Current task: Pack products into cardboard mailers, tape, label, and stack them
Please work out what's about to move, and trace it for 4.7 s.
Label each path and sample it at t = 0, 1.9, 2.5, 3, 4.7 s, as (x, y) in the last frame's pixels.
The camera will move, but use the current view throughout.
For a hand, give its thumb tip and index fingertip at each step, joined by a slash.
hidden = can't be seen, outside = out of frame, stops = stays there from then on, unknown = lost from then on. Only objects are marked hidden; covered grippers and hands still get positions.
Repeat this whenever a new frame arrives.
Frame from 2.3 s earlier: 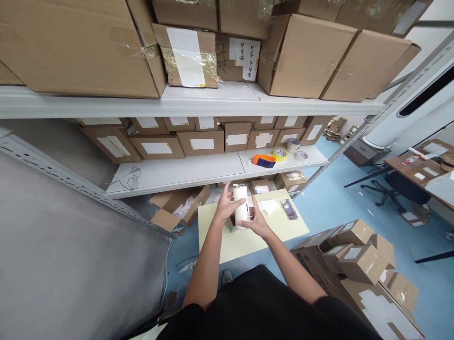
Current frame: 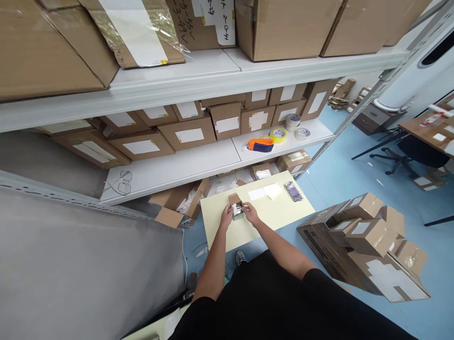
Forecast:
small green and white product box: (236, 208) (237, 209) (211, 207) (218, 209) (218, 209)
orange and blue tape dispenser: (260, 144) (260, 144) (260, 144) (258, 145) (289, 210)
left hand: (235, 206)/(233, 202) (236, 213)/(230, 206) (207, 208)/(198, 205) (234, 209)/(231, 200) (260, 239)/(255, 231)
right hand: (242, 208)/(240, 206) (238, 210)/(238, 209) (217, 210)/(217, 203) (264, 156)/(263, 146) (291, 213)/(286, 207)

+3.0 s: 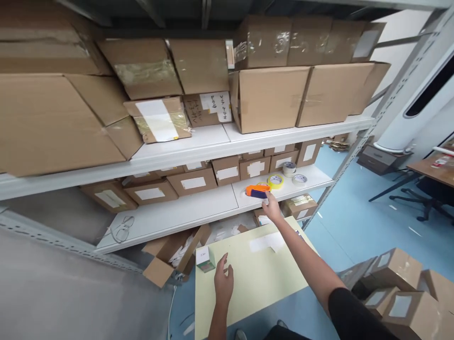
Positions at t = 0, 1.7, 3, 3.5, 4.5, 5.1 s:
orange and blue tape dispenser: (258, 192) (297, 269) hidden hidden (299, 268) (299, 268)
left hand: (229, 265)/(228, 253) (258, 315)/(252, 299) unknown
right hand: (263, 203)/(262, 193) (301, 274)/(294, 264) unknown

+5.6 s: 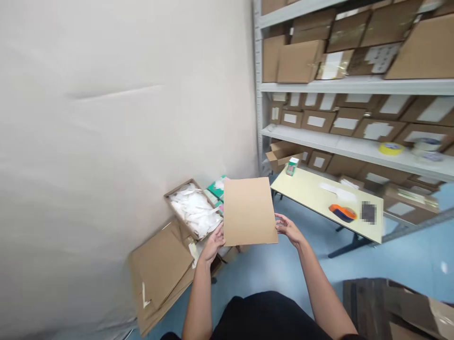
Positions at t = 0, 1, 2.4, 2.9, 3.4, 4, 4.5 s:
brown cardboard mailer: (249, 211) (300, 170) (317, 170) (318, 171) (314, 171) (314, 169) (314, 174)
left hand: (227, 241)/(224, 222) (278, 177)/(282, 172) unknown
right hand: (275, 226)/(273, 215) (317, 193)/(320, 189) (324, 186)/(322, 183) (329, 181)/(330, 184) (329, 178)/(335, 179) (323, 176)/(323, 174) (322, 176)/(321, 176)

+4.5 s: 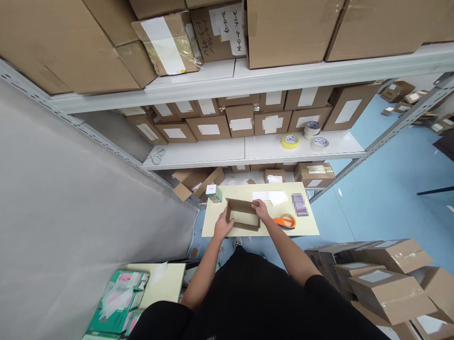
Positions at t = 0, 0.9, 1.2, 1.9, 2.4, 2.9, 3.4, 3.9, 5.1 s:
orange and blue tape dispenser: (285, 221) (285, 221) (285, 221) (285, 221) (285, 221) (285, 221) (282, 221) (283, 221) (260, 214)
left hand: (232, 219)/(227, 208) (236, 225)/(231, 215) (236, 224)/(231, 215) (239, 215)/(228, 200) (237, 217)/(234, 211) (239, 228)/(234, 214) (237, 233)/(232, 213) (236, 233)/(231, 213) (242, 217)/(242, 209)
right hand: (253, 205)/(252, 203) (254, 223)/(256, 209) (251, 227)/(250, 212) (255, 219)/(260, 207) (254, 218)/(255, 208) (254, 221)/(251, 213) (284, 227)/(283, 219) (279, 228)/(281, 222) (257, 221)/(258, 212)

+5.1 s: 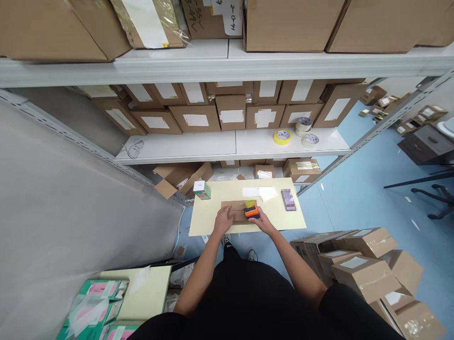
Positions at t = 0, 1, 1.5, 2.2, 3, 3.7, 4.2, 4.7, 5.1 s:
orange and blue tape dispenser: (251, 211) (251, 212) (252, 213) (249, 214) (245, 211) (235, 212) stops
left hand: (233, 215)/(233, 207) (245, 202)/(241, 206) (235, 195)/(234, 198) (243, 203)/(242, 204) (220, 200)/(218, 201) (217, 209)/(215, 211) (220, 211)/(219, 213) (222, 211)/(222, 214) (221, 210)/(215, 211)
right hand: (249, 219)/(250, 210) (249, 221)/(250, 211) (249, 222)/(249, 212) (246, 223)/(247, 211) (244, 214)/(246, 211) (234, 211)/(240, 213) stops

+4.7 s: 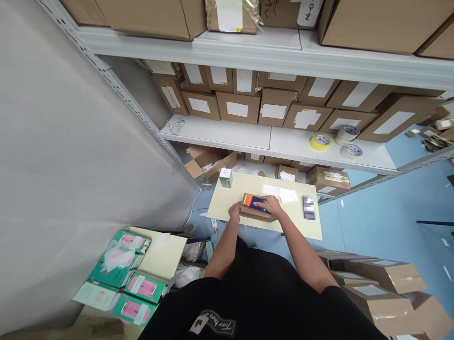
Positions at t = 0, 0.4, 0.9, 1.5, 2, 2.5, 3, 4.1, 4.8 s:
orange and blue tape dispenser: (256, 202) (256, 203) (257, 202) (257, 202) (258, 201) (279, 205) (301, 213) stops
left hand: (242, 200)/(241, 204) (242, 200)/(235, 199) (243, 205)/(240, 204) (248, 216)/(248, 192) (248, 216)/(247, 192) (247, 215)/(247, 193) (248, 213)/(248, 193) (256, 216)/(264, 202) (255, 214)/(265, 203)
right hand: (254, 203)/(258, 205) (254, 202)/(259, 205) (255, 202)/(261, 206) (254, 201)/(263, 205) (253, 202)/(264, 203) (273, 205)/(284, 207) (294, 212)/(304, 214) stops

